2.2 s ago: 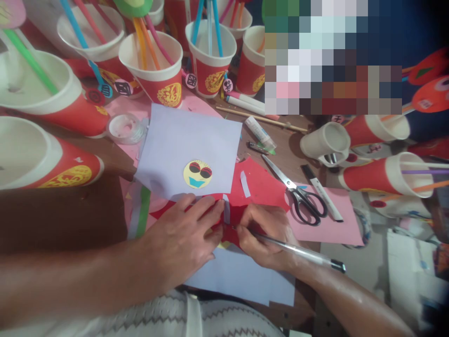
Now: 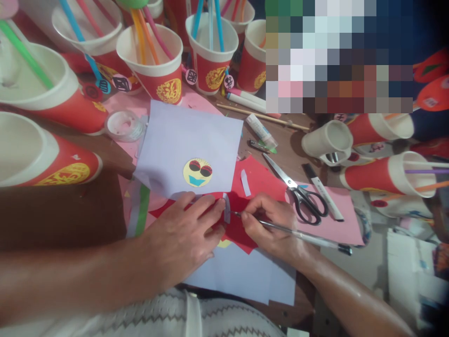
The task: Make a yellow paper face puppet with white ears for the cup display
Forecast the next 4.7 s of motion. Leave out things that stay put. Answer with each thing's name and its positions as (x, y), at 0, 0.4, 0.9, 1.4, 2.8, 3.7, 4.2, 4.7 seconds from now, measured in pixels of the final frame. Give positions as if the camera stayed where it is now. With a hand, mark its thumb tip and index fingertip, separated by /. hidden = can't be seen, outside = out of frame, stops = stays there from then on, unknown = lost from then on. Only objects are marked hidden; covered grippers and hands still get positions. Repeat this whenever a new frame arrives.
clear ballpoint pen: (295, 233) (290, 235) (293, 231) (288, 232) (284, 228) (287, 223) (286, 223) (283, 225)
right hand: (244, 215)/(251, 222) (241, 215)/(247, 222) (244, 212)/(249, 218) (241, 211)/(246, 218) (240, 207)/(246, 214) (242, 205)/(248, 210) (238, 205)/(244, 210) (238, 207)/(245, 211)

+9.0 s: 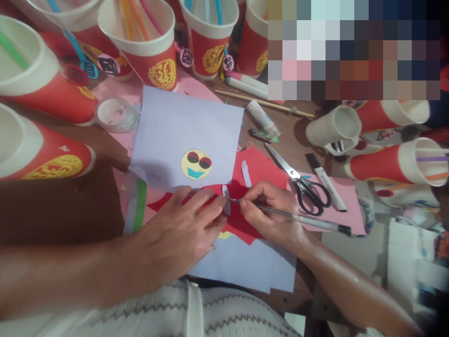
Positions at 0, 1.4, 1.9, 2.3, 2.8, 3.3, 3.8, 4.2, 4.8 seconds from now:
clear ballpoint pen: (290, 215) (288, 222) (289, 219) (293, 223) (290, 225) (292, 218) (294, 224) stops
left hand: (218, 239)/(226, 216) (217, 239)/(226, 217) (217, 239)/(225, 218) (217, 239)/(221, 221) (217, 240)/(221, 222) (217, 238)/(223, 219) (217, 237)/(219, 221) stops
right hand: (241, 202)/(250, 209) (240, 205)/(247, 211) (240, 204)/(248, 210) (243, 209)/(250, 216) (240, 208)/(248, 215) (243, 206)/(250, 212) (244, 211)/(252, 220) (239, 211)/(247, 218) (243, 214)/(253, 222)

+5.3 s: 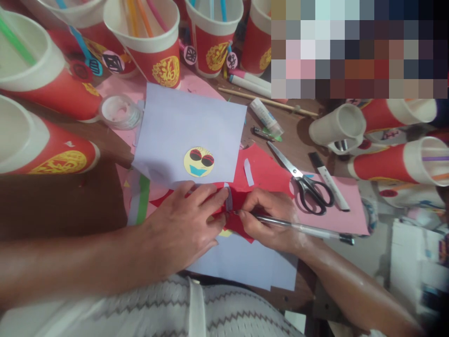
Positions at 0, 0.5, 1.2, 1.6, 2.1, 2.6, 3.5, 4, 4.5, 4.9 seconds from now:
clear ballpoint pen: (293, 226) (300, 209) (298, 197) (279, 193) (331, 200) (280, 198) stops
left hand: (217, 236)/(219, 220) (219, 235)/(224, 217) (223, 215)/(217, 219) (202, 187)/(206, 193) (223, 217)/(225, 214) (223, 230)/(228, 214) stops
right hand: (242, 212)/(251, 218) (250, 200)/(257, 207) (266, 177)/(270, 165) (276, 177)/(260, 167) (278, 185)/(264, 173) (240, 191)/(243, 192) stops

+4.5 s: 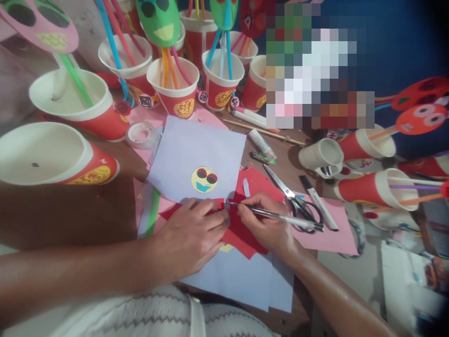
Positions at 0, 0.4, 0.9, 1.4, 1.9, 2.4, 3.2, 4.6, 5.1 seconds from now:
clear ballpoint pen: (276, 216) (275, 216) (294, 217) (265, 208) (260, 203) (258, 201) (278, 216) (251, 217) (240, 222)
white paper ear strip: (246, 187) (246, 187) (246, 187) (246, 187) (243, 186) (244, 187) (253, 203) (196, 207) (197, 210)
red paper sheet: (235, 216) (235, 216) (235, 216) (235, 216) (235, 216) (235, 216) (235, 216) (235, 216) (229, 224)
left hand: (226, 241)/(228, 229) (226, 241)/(228, 230) (221, 235)/(226, 231) (218, 232)/(225, 238) (202, 199)/(209, 204) (202, 197)/(206, 203) (202, 192)/(209, 197) (193, 197)/(188, 208) (193, 198)/(191, 212)
right hand: (241, 206)/(244, 211) (241, 206)/(243, 210) (263, 198)/(260, 188) (249, 199)/(257, 189) (250, 192)/(251, 185) (246, 192)/(248, 181) (253, 196)/(260, 184) (239, 204)/(234, 204) (233, 210)/(225, 210)

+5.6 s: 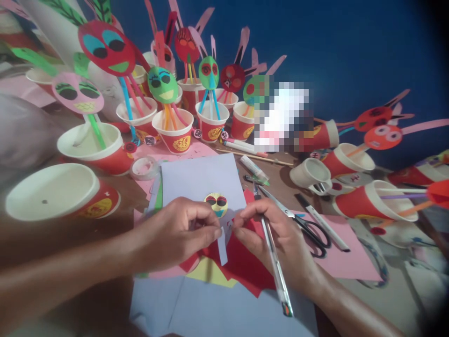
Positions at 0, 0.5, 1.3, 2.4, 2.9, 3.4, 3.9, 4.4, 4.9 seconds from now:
clear ballpoint pen: (273, 255) (273, 227) (263, 231) (249, 229) (249, 230) (308, 230) (300, 257) stops
white paper ear strip: (222, 248) (228, 236) (229, 229) (214, 229) stops
white paper ear strip: (229, 227) (244, 224) (239, 224) stops
red paper sheet: (236, 253) (243, 231) stops
pale lavender paper sheet: (202, 187) (203, 187) (180, 188) stops
yellow paper face: (215, 204) (218, 203) (197, 200) stops
left hand: (218, 227)/(213, 244) (224, 238)/(233, 230) (222, 269)/(229, 240) (241, 306)/(233, 266) (245, 298)/(233, 267) (245, 297)/(231, 269) (241, 289)/(231, 267) (240, 287)/(228, 276) (238, 293)/(226, 285)
right hand: (238, 230)/(241, 224) (249, 213)/(253, 206) (245, 215)/(248, 206) (241, 218)/(238, 213) (241, 219)/(238, 211) (294, 209)/(259, 202) (254, 240)/(259, 247) stops

